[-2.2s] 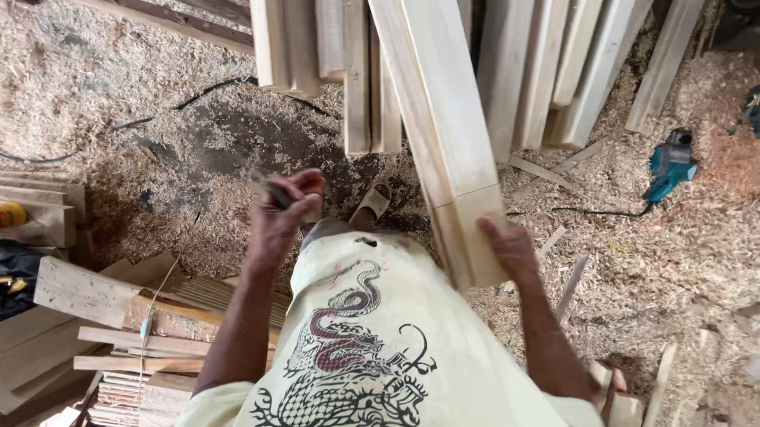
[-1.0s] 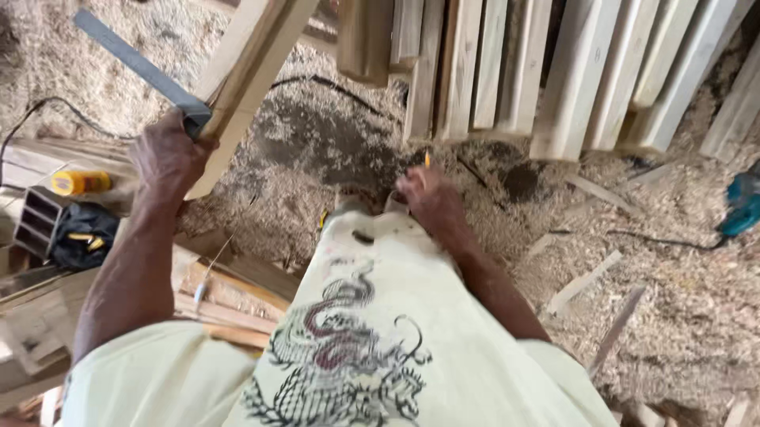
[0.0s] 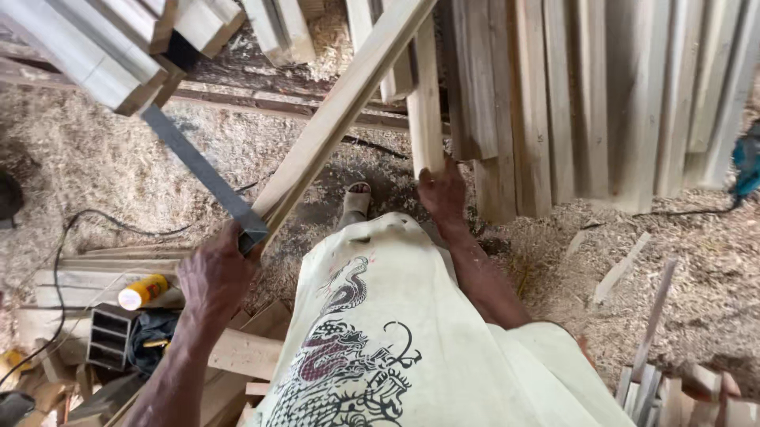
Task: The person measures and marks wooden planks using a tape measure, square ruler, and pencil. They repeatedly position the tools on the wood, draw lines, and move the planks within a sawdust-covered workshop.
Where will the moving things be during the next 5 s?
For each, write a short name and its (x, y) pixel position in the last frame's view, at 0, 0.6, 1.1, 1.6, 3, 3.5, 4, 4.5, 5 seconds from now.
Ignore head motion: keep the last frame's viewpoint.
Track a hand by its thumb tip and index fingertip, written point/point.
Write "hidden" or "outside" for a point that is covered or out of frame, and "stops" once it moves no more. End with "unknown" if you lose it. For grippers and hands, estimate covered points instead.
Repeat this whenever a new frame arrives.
long pale wooden plank: (344, 107) (331, 86) (385, 83) (450, 139) (482, 141) (480, 130) (501, 147) (532, 154) (561, 161)
metal try square: (208, 176) (147, 94) (146, 38) (228, 9) (377, 101) (586, 235) (647, 238) (680, 228) (692, 225)
yellow pencil: (467, 147) (497, 163) (514, 61) (609, 148) hidden (599, 286) (679, 301) (737, 325) (631, 325)
narrow wooden plank: (424, 95) (444, 104) (444, 104) (444, 104) (444, 104) (444, 104) hidden hidden hidden
left hand: (259, 244)/(246, 234) (172, 156)/(166, 158) (164, 68)/(154, 57) (218, 61)/(211, 47) (437, 156)/(431, 148) (542, 300)/(562, 266) (605, 254)/(674, 223) (660, 236)/(679, 225) (670, 242)/(693, 225)
right hand: (421, 168)/(441, 147) (478, 177)/(472, 169) (477, 114)/(498, 81) (545, 173)/(570, 150) (654, 238)/(675, 226) (571, 285)/(572, 281) (648, 287)/(632, 285) (725, 308)/(700, 293) (622, 323)/(653, 318)

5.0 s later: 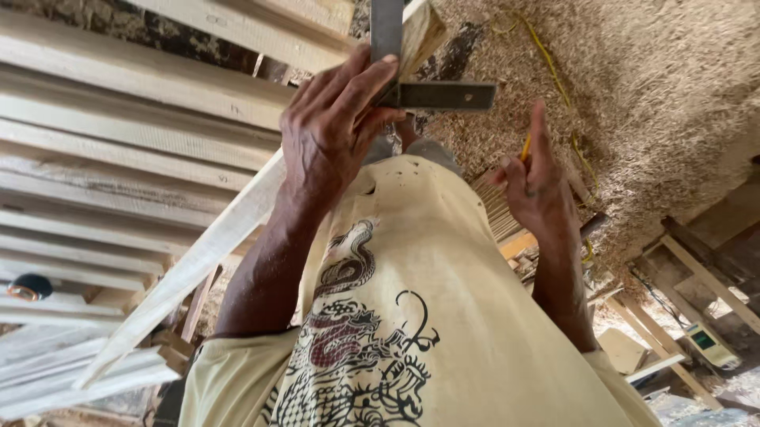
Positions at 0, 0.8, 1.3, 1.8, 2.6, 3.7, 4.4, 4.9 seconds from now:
long pale wooden plank: (232, 225) (231, 224) (233, 223) (233, 222) (235, 218) (225, 221) (276, 192) (297, 169)
metal try square: (387, 57) (394, 51) (395, 50) (396, 43) (410, 13) (372, 44) (391, 46) (391, 42)
yellow pencil: (525, 147) (529, 85) (536, 86) (514, 99) (433, 45) outside outside outside
left hand: (398, 104)/(385, 61) (404, 124)/(394, 75) (403, 120)/(397, 74) (406, 116)/(395, 67) (408, 98)/(404, 59) (376, 62)/(355, 49) (367, 118)/(381, 78) (373, 121)/(380, 56)
right hand: (516, 154)/(544, 105) (474, 105)/(482, 88) (484, 102)/(492, 83) (535, 118)/(534, 77) (452, 56)/(434, 20) outside outside outside

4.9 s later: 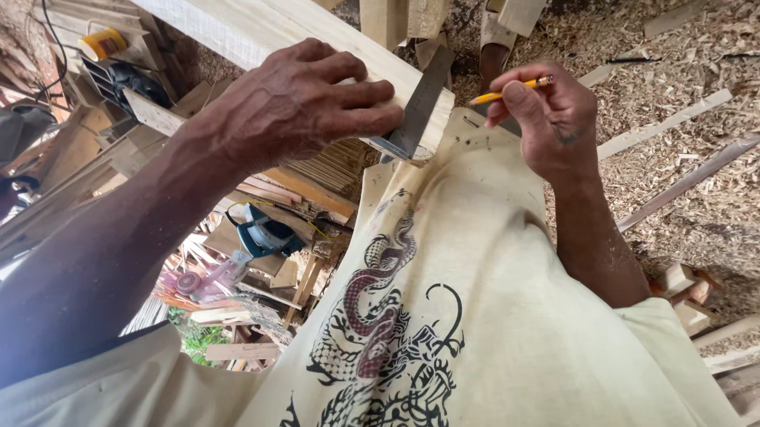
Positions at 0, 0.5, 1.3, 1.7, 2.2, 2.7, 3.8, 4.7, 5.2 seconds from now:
long pale wooden plank: (255, 33) (248, 14) (218, 44) outside outside outside outside outside outside
metal try square: (418, 113) (424, 106) (395, 106) (11, 17) outside (113, 113) (392, 160) (381, 166) (378, 169)
yellow pencil: (511, 91) (471, 74) (546, 95) (536, 56) (476, 111) (430, 155) (403, 232) (426, 237) (406, 237)
left hand: (345, 114)/(401, 113) (347, 114)/(404, 116) (361, 96)/(363, 94) (37, 94)/(29, 77) (32, 81)/(23, 78) (54, 142)/(69, 120) (397, 104)/(388, 88) (377, 112)/(365, 96) (386, 103)/(372, 82)
right hand: (513, 87)/(501, 90) (474, 67)/(466, 85) (520, 122)/(527, 105) (478, 82)/(514, 74) (475, 126)/(473, 122) (478, 122)/(450, 117) (373, 220)/(391, 223) (390, 241)/(408, 231) (378, 244)/(388, 239)

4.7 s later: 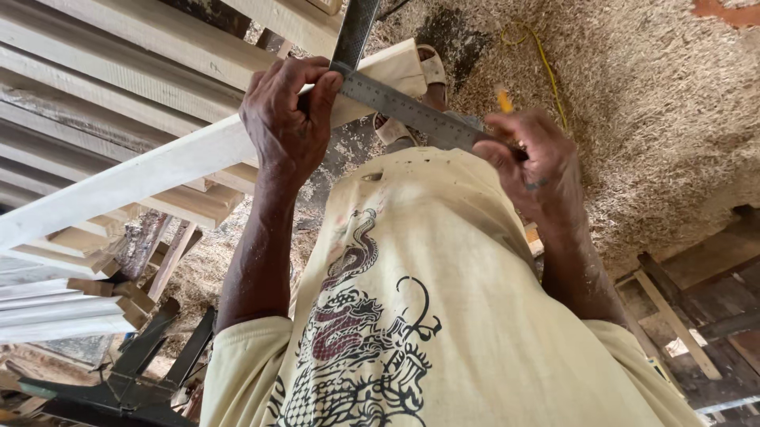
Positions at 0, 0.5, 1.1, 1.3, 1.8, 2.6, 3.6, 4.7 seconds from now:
long pale wooden plank: (172, 166) (171, 163) (173, 164) (172, 163) (173, 165) (171, 165) (152, 182) (224, 140)
metal try square: (389, 103) (387, 105) (389, 107) (386, 107) (379, 109) (368, 100) (337, 137) (348, 68)
yellow pencil: (506, 104) (483, 121) (497, 117) (487, 119) (478, 120) hidden (404, 144) outside
left hand: (332, 72)/(324, 80) (328, 61)/(321, 73) (332, 66)/(321, 78) (331, 67)/(320, 78) (322, 69)/(313, 81) (324, 69)/(316, 79) (275, 125)/(275, 55) (313, 117)/(314, 100)
right hand: (484, 145)/(495, 127) (468, 153)/(479, 145) (476, 144)/(485, 137) (472, 147)/(478, 142) (468, 148)/(474, 144) (396, 103)/(390, 95) (420, 198)/(414, 184) outside

